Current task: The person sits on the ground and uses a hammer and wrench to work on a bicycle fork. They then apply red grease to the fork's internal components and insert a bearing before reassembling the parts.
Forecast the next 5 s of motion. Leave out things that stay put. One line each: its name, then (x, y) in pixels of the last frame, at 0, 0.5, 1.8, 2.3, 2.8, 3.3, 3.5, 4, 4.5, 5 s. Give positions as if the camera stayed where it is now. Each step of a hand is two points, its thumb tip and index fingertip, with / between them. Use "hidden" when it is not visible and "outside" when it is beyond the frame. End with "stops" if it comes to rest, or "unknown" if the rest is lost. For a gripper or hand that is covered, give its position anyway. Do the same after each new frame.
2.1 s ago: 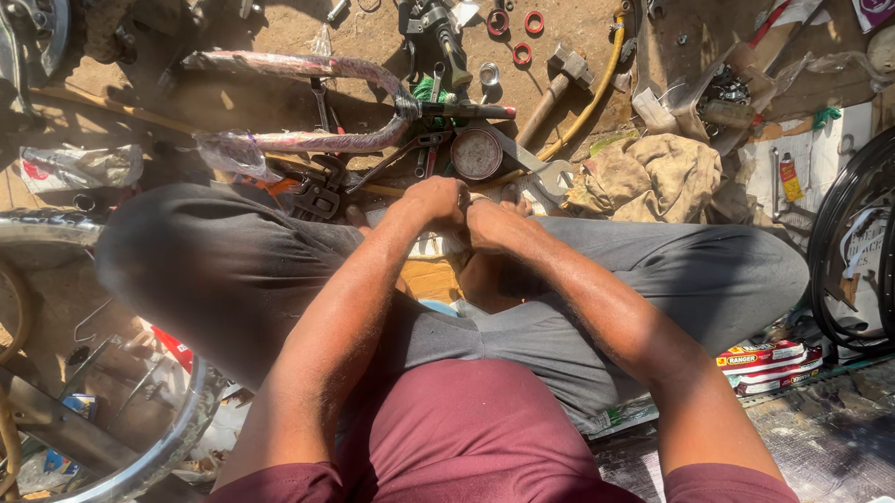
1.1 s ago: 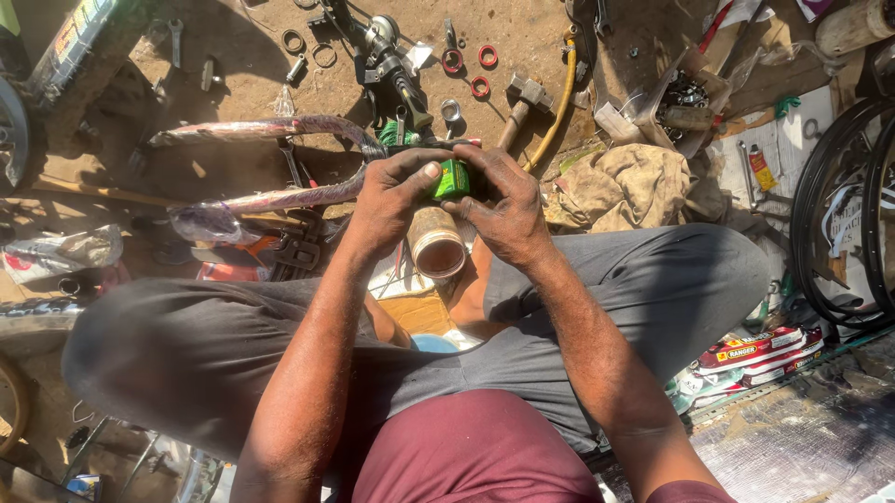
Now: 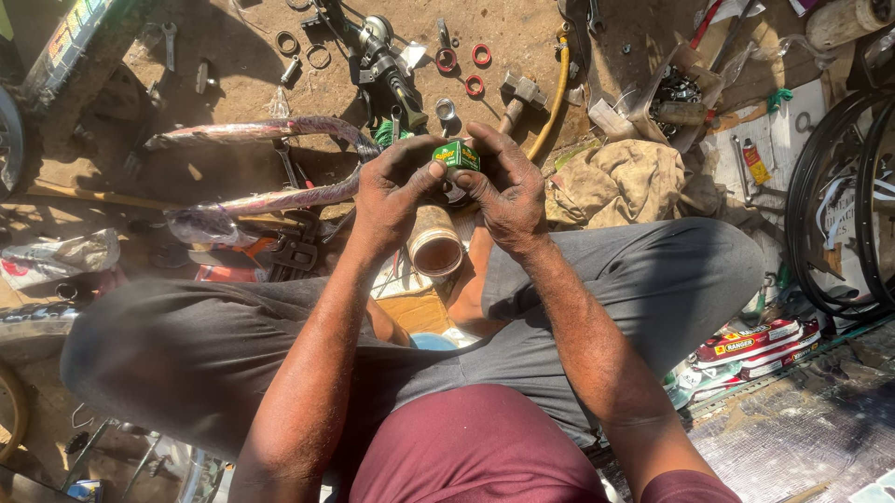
small green cardboard box: (456, 156) (456, 183) (430, 160) (420, 164) (428, 187) (468, 217) (440, 171) hidden hidden hidden
clear packet of ball bearings: hidden hidden hidden (453, 173) (506, 137) (530, 124) (525, 130) (457, 166) (451, 168) (439, 163)
left hand: (439, 169)/(440, 147) (465, 205)/(458, 171) (424, 166)/(426, 137) (410, 169)/(420, 144) (422, 185)/(435, 166) (467, 223)/(462, 192) (442, 175)/(427, 151) (452, 178)/(455, 153) (458, 187)/(453, 160) (437, 168)/(427, 138)
right hand: (463, 178)/(471, 135) (463, 153)/(464, 145) (478, 153)/(482, 142) (464, 166)/(467, 149) (538, 121)/(521, 120) (561, 110)/(547, 109) (553, 114)/(537, 113) (468, 156)/(466, 133) (462, 165)/(467, 135) (446, 187)/(453, 157)

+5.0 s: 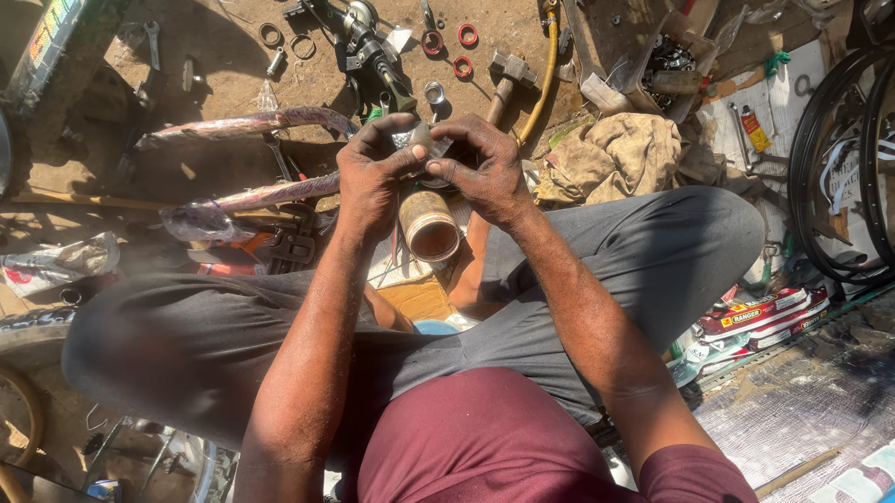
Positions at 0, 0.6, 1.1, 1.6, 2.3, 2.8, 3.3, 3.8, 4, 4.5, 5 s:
clear packet of ball bearings: (422, 144) (419, 164) (425, 157) (428, 149) (425, 151) (484, 142) (479, 128) (483, 115) (484, 114) (484, 123) (484, 123)
red bearing cup: (468, 35) (468, 35) (468, 35) (468, 35) (468, 35) (468, 35) (468, 35) (475, 26) (471, 24) (459, 15) (360, 117)
left hand: (420, 149)/(409, 120) (429, 168)/(419, 144) (419, 173)/(409, 135) (425, 157)/(418, 142) (415, 152)/(403, 140) (397, 142)/(384, 133) (421, 74)/(417, 53) (461, 40)/(462, 23) (459, 39)/(463, 24) (457, 12)/(458, 17) (341, 100)/(358, 109)
right hand: (430, 168)/(435, 137) (431, 162)/(425, 159) (438, 146)/(430, 154) (439, 142)/(429, 147) (434, 143)/(424, 150) (496, 124)/(491, 126) (484, 129)/(485, 126) (490, 130)/(489, 124) (494, 119)/(493, 121) (546, 86)/(540, 77) (480, 80)/(469, 69)

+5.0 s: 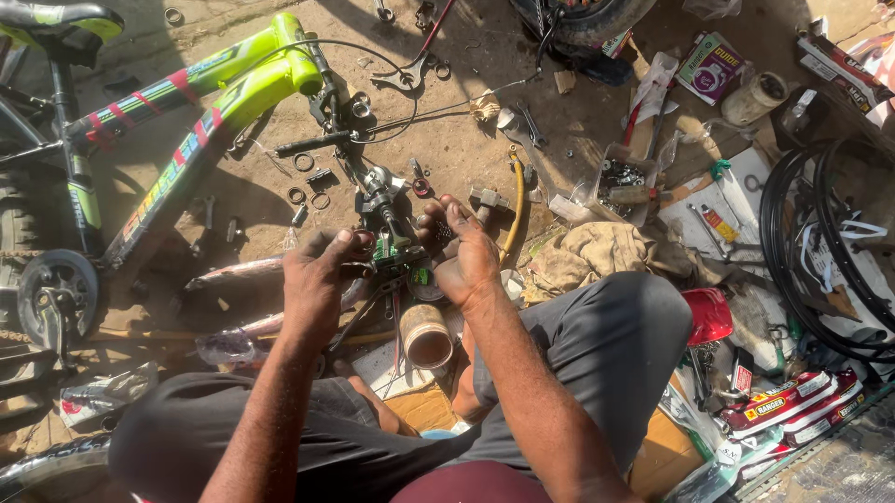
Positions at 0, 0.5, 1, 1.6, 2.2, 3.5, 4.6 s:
red bearing cup: (358, 247) (384, 265) (394, 261) stops
left hand: (345, 235)/(358, 240) (371, 260)/(383, 272) (385, 257)/(390, 264) (389, 261)/(393, 262) (371, 266)/(384, 268) (380, 260)/(382, 265) (382, 259)/(386, 266)
right hand: (455, 208)/(446, 201) (436, 249)/(396, 247) (429, 242)/(388, 237) (427, 245)/(387, 235) (426, 241)/(412, 234) (415, 251)/(381, 242) (424, 245)/(386, 241)

